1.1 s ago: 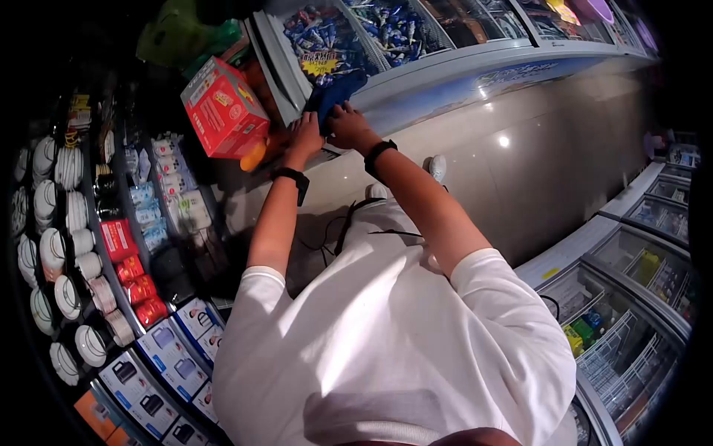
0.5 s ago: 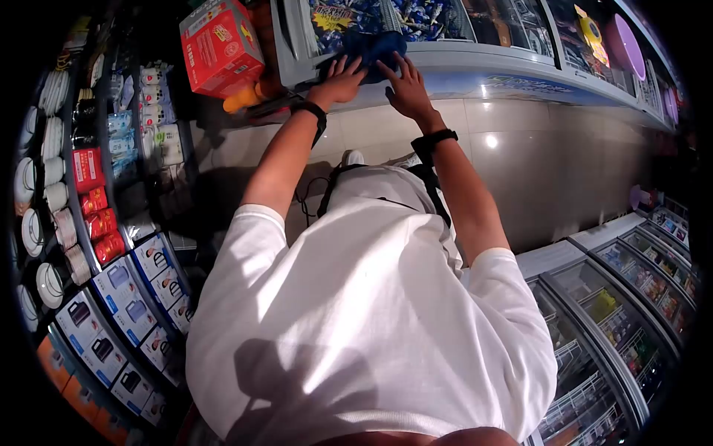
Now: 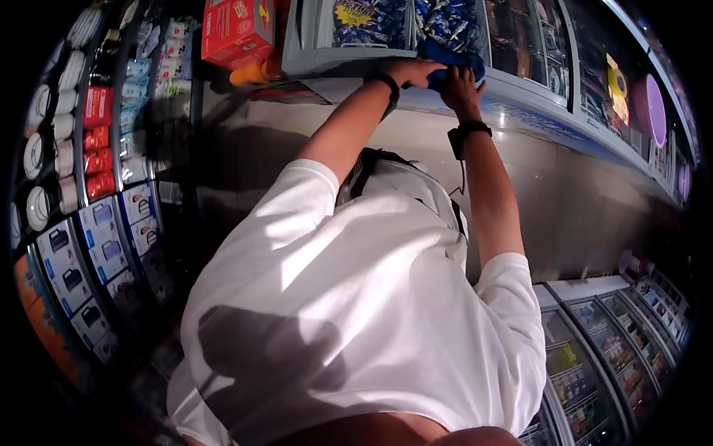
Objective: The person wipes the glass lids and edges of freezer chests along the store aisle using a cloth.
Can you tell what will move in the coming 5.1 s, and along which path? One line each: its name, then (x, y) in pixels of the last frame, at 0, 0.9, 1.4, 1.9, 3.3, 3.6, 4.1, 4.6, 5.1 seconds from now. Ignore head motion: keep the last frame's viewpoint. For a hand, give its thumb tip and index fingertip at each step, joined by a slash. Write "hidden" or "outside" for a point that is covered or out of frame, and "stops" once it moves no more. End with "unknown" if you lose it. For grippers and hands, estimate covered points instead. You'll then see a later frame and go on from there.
blue cleaning cloth: (450, 62) (532, 86) (567, 101) (602, 125) (646, 160) (648, 163) (652, 166) (659, 181) (665, 187)
left hand: (426, 87)/(447, 67) (514, 115)/(527, 89) (555, 131)/(559, 109) (585, 145)/(589, 136) (639, 171)/(644, 162) (642, 175)/(646, 165) (645, 182)/(651, 170) (654, 192)/(659, 182) (669, 179)/(666, 178)
right hand: (449, 84)/(453, 66) (529, 105)/(536, 87) (572, 122)/(572, 110) (601, 135)/(604, 132) (645, 164)/(646, 163) (648, 168)/(650, 167) (652, 177)/(654, 171) (660, 189)/(661, 184) (665, 189)/(666, 185)

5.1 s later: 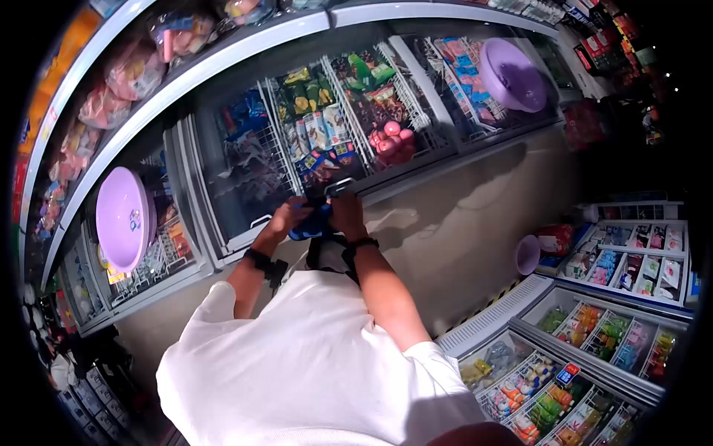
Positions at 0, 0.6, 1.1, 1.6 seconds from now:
blue cleaning cloth: (313, 221) (379, 201) (452, 164) (468, 163)
left hand: (294, 204)/(304, 200) (378, 192)/(378, 187) (453, 175)/(445, 159) (468, 175)/(460, 158)
right hand: (333, 214)/(332, 205) (385, 188)/(380, 180) (462, 157)/(460, 153) (481, 169)/(477, 154)

